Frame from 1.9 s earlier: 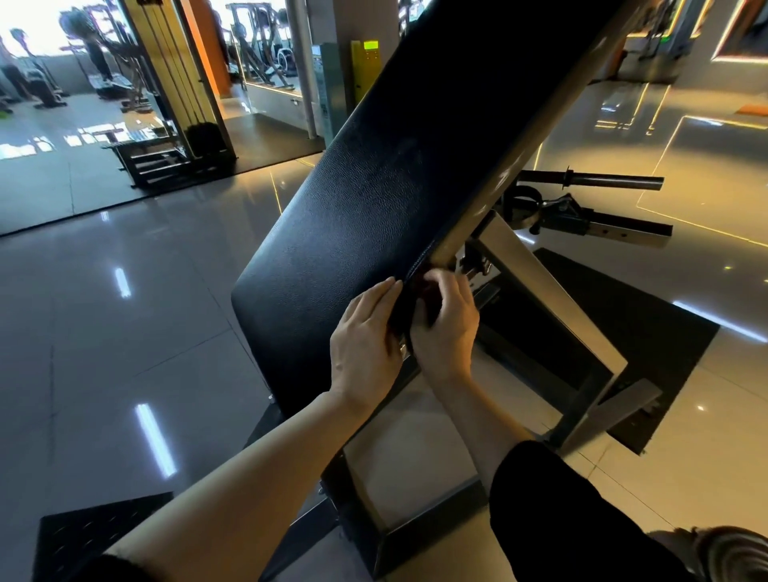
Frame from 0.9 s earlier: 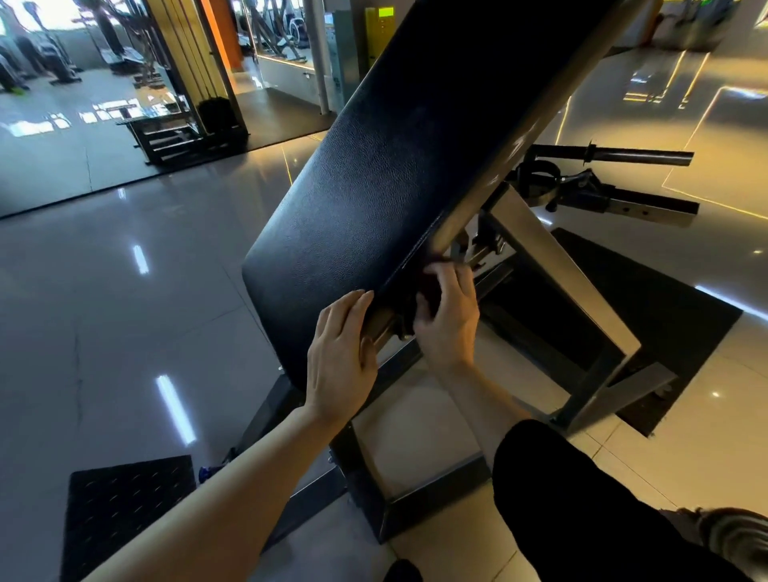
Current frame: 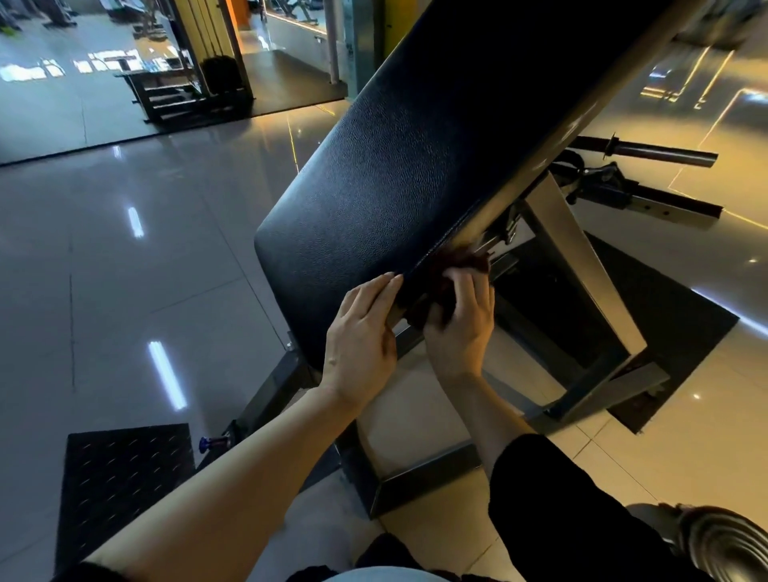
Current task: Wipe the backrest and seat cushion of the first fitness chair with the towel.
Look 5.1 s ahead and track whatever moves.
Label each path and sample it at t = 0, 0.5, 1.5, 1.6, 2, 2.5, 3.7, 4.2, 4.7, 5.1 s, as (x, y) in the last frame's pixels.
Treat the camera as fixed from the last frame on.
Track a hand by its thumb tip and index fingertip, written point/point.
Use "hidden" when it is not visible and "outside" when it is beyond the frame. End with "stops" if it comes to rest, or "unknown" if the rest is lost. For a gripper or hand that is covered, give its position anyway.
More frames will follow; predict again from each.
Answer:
dark red towel: (437, 286) (434, 301) (491, 232) (464, 253) (496, 217) (581, 139) (622, 134) (596, 129) (602, 142) (598, 130)
left hand: (380, 325)/(392, 275) (382, 329)/(391, 278) (426, 290)/(434, 245) (437, 279)/(442, 236) (455, 240)/(466, 193) (513, 178)/(523, 138) (533, 161)/(529, 132) (537, 169)/(537, 128) (522, 186)/(535, 129) (524, 181)/(535, 128)
right hand: (439, 309)/(442, 277) (447, 301)/(449, 281) (473, 255)/(486, 217) (459, 272)/(466, 238) (490, 238)/(502, 203) (565, 155)/(586, 114) (595, 145)/(661, 102) (594, 140)/(624, 100) (598, 145)/(632, 105) (592, 132)/(629, 95)

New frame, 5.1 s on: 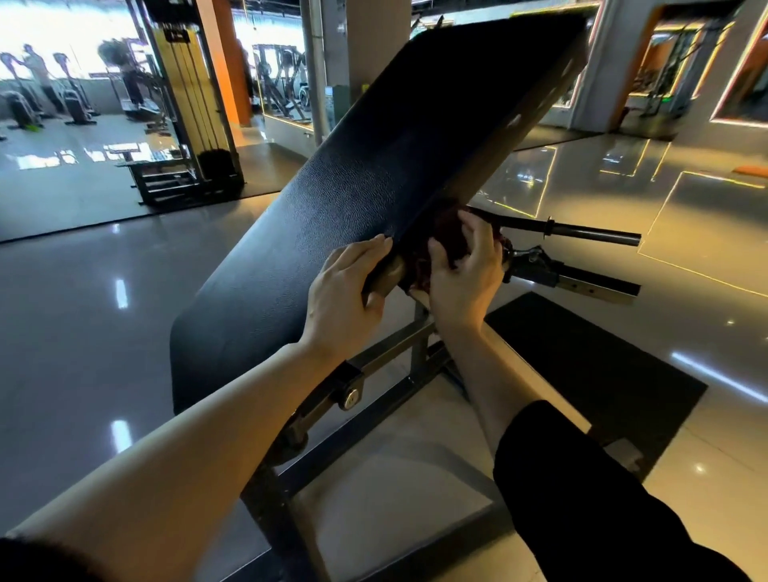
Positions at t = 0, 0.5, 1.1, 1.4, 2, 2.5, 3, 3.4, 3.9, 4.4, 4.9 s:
dark red towel: (442, 240) (418, 255) (444, 229) (411, 276) (441, 272) (399, 273) (383, 289) (408, 283) (416, 260) (457, 233) (441, 249)
left hand: (376, 286)/(383, 239) (373, 287)/(383, 239) (367, 293)/(384, 239) (368, 303)/(383, 238) (359, 321)/(360, 257) (339, 334)/(346, 273) (337, 333)/(348, 267) (345, 327)/(346, 266) (379, 291)/(382, 237) (390, 277)/(397, 225) (364, 308)/(365, 257)
right hand: (436, 242)/(462, 212) (416, 267)/(423, 235) (443, 230)/(448, 206) (424, 276)/(423, 248) (435, 263)/(460, 248) (391, 285)/(418, 251) (398, 283)/(412, 254) (426, 263)/(441, 240) (425, 252)/(431, 225) (461, 221)/(467, 192) (441, 233)/(444, 201)

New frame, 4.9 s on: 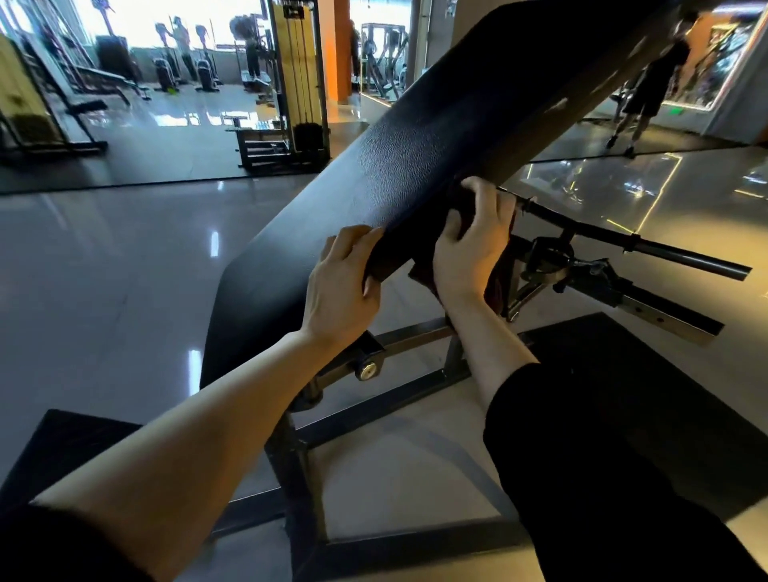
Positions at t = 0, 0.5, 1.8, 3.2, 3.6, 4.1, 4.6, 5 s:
dark red towel: (454, 234) (403, 296) (541, 163) (608, 131) (577, 173) (589, 127) (595, 151) (590, 146)
left hand: (368, 279)/(377, 230) (366, 279)/(377, 235) (487, 194)/(497, 127) (540, 152)/(530, 93) (574, 143)/(536, 95) (559, 145)/(531, 99) (535, 173)/(528, 100) (522, 183)/(522, 111)
right hand: (456, 218)/(464, 185) (394, 285)/(386, 258) (535, 151)/(528, 116) (599, 119)/(601, 72) (577, 156)/(586, 119) (600, 105)/(593, 77) (593, 131)/(598, 105) (612, 107)/(602, 85)

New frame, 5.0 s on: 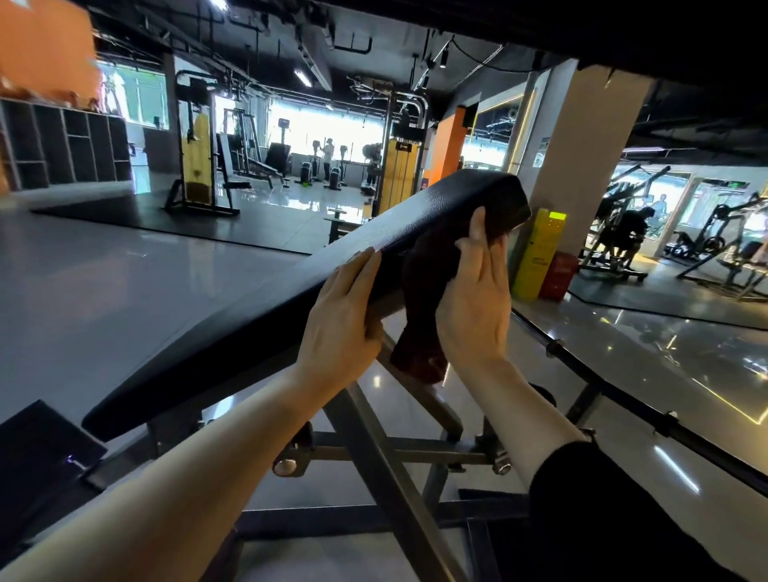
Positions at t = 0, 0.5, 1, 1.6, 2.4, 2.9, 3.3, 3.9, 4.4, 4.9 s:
dark red towel: (432, 294) (397, 337) (399, 292) (429, 325) (460, 329) (449, 301) (457, 305) (429, 341) (417, 417) (563, 532)
left hand: (374, 313)/(372, 250) (390, 328)/(367, 263) (374, 330)/(358, 264) (383, 334)/(372, 268) (404, 305)/(408, 243) (345, 317)/(345, 259) (364, 313)/(368, 253) (355, 327)/(352, 266) (417, 408)/(392, 337) (541, 498)/(541, 473)
right hand: (443, 264)/(454, 243) (424, 287)/(421, 266) (405, 296)/(394, 252) (425, 304)/(402, 274) (471, 300)/(457, 255) (449, 278)/(452, 225) (449, 283)/(441, 225) (415, 317)/(412, 255) (419, 380)/(421, 357) (567, 513)/(563, 485)

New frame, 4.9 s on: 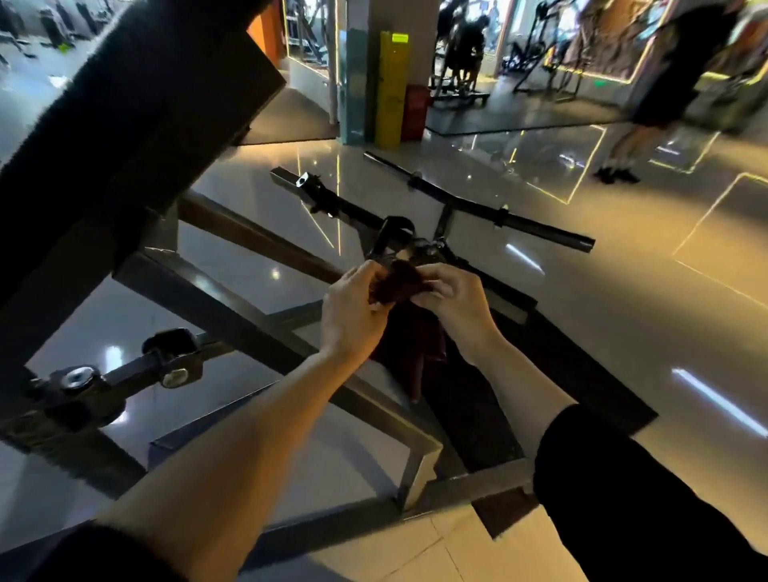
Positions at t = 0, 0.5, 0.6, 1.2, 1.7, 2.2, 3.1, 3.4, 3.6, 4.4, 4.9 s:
dark red towel: (410, 314) (412, 254) (405, 225) (350, 48) outside outside outside outside outside outside outside
left hand: (391, 297)/(387, 277) (397, 251)/(403, 229) (393, 237)/(394, 205) (326, 80)/(322, 34) outside outside outside outside outside outside (247, 9)/outside
right hand: (410, 299)/(403, 279) (423, 247)/(423, 223) (414, 226)/(413, 198) (351, 50)/(353, 6) outside outside outside outside outside outside outside

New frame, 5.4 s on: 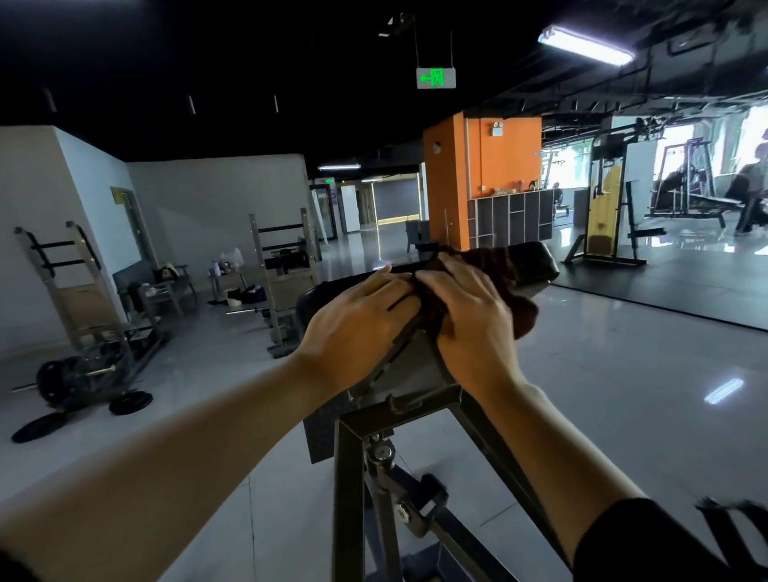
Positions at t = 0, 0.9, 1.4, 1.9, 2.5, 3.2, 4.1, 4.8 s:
dark red towel: (482, 290) (459, 308) (483, 296) (415, 329) (458, 311) (364, 326) (520, 285) (407, 331)
left hand: (395, 322)/(416, 299) (371, 326)/(386, 304) (345, 328)/(354, 300) (363, 346)/(365, 310) (360, 355)/(376, 317) (318, 364)/(311, 319) (431, 356)/(444, 305) (335, 374)/(322, 318)
right hand: (455, 309)/(429, 266) (469, 312)/(444, 268) (455, 314)/(434, 267) (424, 338)/(393, 297) (451, 329)/(417, 282) (348, 337)/(311, 304) (511, 300)/(496, 259) (368, 337)/(355, 292)

